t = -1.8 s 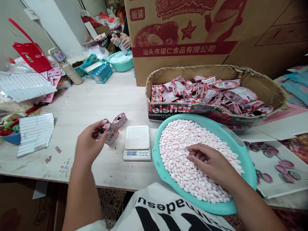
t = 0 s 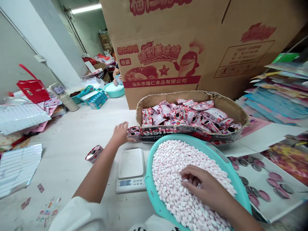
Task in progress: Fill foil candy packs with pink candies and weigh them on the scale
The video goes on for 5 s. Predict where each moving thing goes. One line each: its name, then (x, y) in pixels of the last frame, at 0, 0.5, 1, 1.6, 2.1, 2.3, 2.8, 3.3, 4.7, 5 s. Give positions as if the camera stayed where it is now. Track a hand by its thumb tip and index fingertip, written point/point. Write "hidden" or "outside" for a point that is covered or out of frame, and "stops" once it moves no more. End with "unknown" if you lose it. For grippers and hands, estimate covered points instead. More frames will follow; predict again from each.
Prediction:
pink foil candy pack: (94, 153) (96, 150) (130, 122) (133, 131) stops
pink foil candy pack: hidden (100, 147) (116, 137) (133, 126) stops
pink foil candy pack: (102, 166) (102, 166) hidden hidden (103, 164) (107, 160) (111, 153) (126, 142) hidden hidden
left hand: (130, 138)/(126, 125) (97, 152)/(96, 149) (131, 125)/(132, 122) (128, 129)/(128, 126) (107, 166)/(102, 157) (109, 162)/(107, 153) (111, 157)/(110, 153) (124, 145)/(125, 143) (156, 125)/(153, 123) (152, 125)/(148, 124)
right hand: (182, 180)/(179, 177) (182, 181)/(179, 179) (185, 180)/(180, 178) (183, 180)/(180, 178) (183, 182)/(179, 181) (184, 182)/(181, 181) (183, 181)/(181, 181) (182, 180)/(179, 179) (186, 192)/(181, 176) (186, 210)/(179, 165)

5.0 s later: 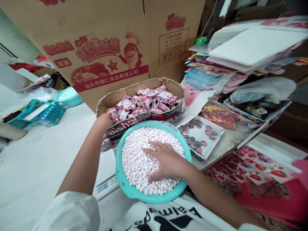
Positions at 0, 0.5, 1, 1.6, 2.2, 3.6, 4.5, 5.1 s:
pink foil candy pack: hidden (118, 132) (137, 142) (140, 148) (139, 145) (139, 147) (139, 148) (143, 147)
left hand: (116, 123)/(113, 123) (123, 136)/(114, 129) (138, 147)/(137, 135) (142, 151)/(144, 141) (140, 150)/(140, 140) (140, 153)/(140, 141) (141, 152)/(140, 141) (144, 152)/(143, 140)
right hand: (151, 181)/(143, 149) (154, 173)/(148, 156) (154, 157)/(148, 151) (148, 146)/(143, 142) (153, 164)/(150, 139) (141, 127)/(148, 127) (146, 157)/(135, 149) (152, 159)/(143, 154)

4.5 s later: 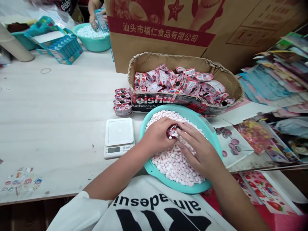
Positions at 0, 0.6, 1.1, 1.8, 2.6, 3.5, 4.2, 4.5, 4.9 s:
pink foil candy pack: (173, 132) (176, 132) (175, 130) (151, 120) (115, 127) (115, 127) (122, 118) (160, 123) (160, 120)
left hand: (175, 137)/(181, 125) (178, 138)/(183, 125) (179, 137)/(183, 126) (154, 128)/(150, 114) (77, 123)/(90, 117) (83, 119)/(93, 118) (124, 124)/(124, 113) (153, 124)/(165, 118) (151, 125)/(167, 118)
right hand: (182, 145)/(175, 132) (187, 149)/(182, 141) (188, 144)/(186, 136) (200, 134)/(196, 137) (187, 134)/(186, 134) (179, 138)/(180, 137) (185, 135)/(184, 131) (189, 135)/(187, 130) (189, 137)/(186, 135)

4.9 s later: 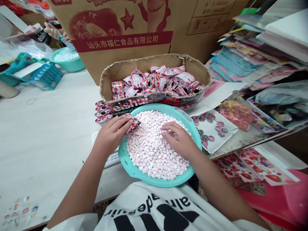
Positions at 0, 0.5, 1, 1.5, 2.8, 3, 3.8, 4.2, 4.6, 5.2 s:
pink foil candy pack: (132, 124) (102, 129) (101, 138) stops
left hand: (125, 130)/(134, 121) (105, 134)/(99, 123) (91, 143)/(82, 130) (56, 147)/(72, 141) (73, 144)/(75, 142) (72, 142)/(76, 142) (71, 141)/(78, 145) (66, 141)/(77, 145) (66, 141)/(77, 145) (63, 143)/(76, 144)
right hand: (163, 133)/(161, 131) (164, 132)/(161, 131) (156, 139)/(157, 133) (157, 136)/(158, 133) (149, 149)/(145, 149) (150, 146)/(147, 148) (103, 136)/(102, 139) (95, 137)/(92, 138) (92, 137)/(91, 139) (175, 134)/(175, 134)

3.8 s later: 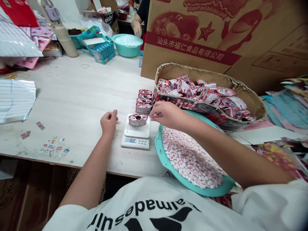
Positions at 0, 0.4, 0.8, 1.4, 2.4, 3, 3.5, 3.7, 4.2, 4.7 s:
pink foil candy pack: (138, 120) (138, 120) (138, 120) (138, 120) (148, 108) (148, 105) stops
pink foil candy pack: hidden hidden hidden hidden hidden hidden hidden (204, 81) (192, 116) (194, 119)
left hand: (116, 110)/(117, 116) (112, 108)/(116, 116) (113, 108)/(116, 116) (109, 108)/(116, 114) (145, 110)/(143, 109) (147, 98)/(143, 95) (209, 101)/(194, 98) (211, 92)/(197, 81) (200, 121)/(191, 111) (199, 125)/(194, 117)
right hand: (153, 118)/(151, 120) (139, 116)/(136, 116) (138, 115)/(135, 116) (216, 149)/(214, 148) (217, 149)/(213, 147) (222, 146)/(214, 147) (213, 150)/(209, 142) (201, 157)/(205, 133) (190, 163)/(192, 132) (191, 144)/(192, 137)

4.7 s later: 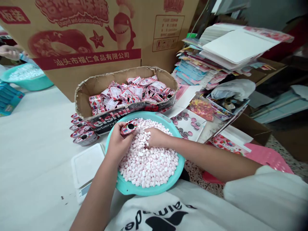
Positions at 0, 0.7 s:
pink foil candy pack: (129, 128) (136, 134)
left hand: (135, 131)/(128, 126) (138, 139)/(140, 129)
right hand: (144, 147)/(142, 140) (140, 107)/(145, 109)

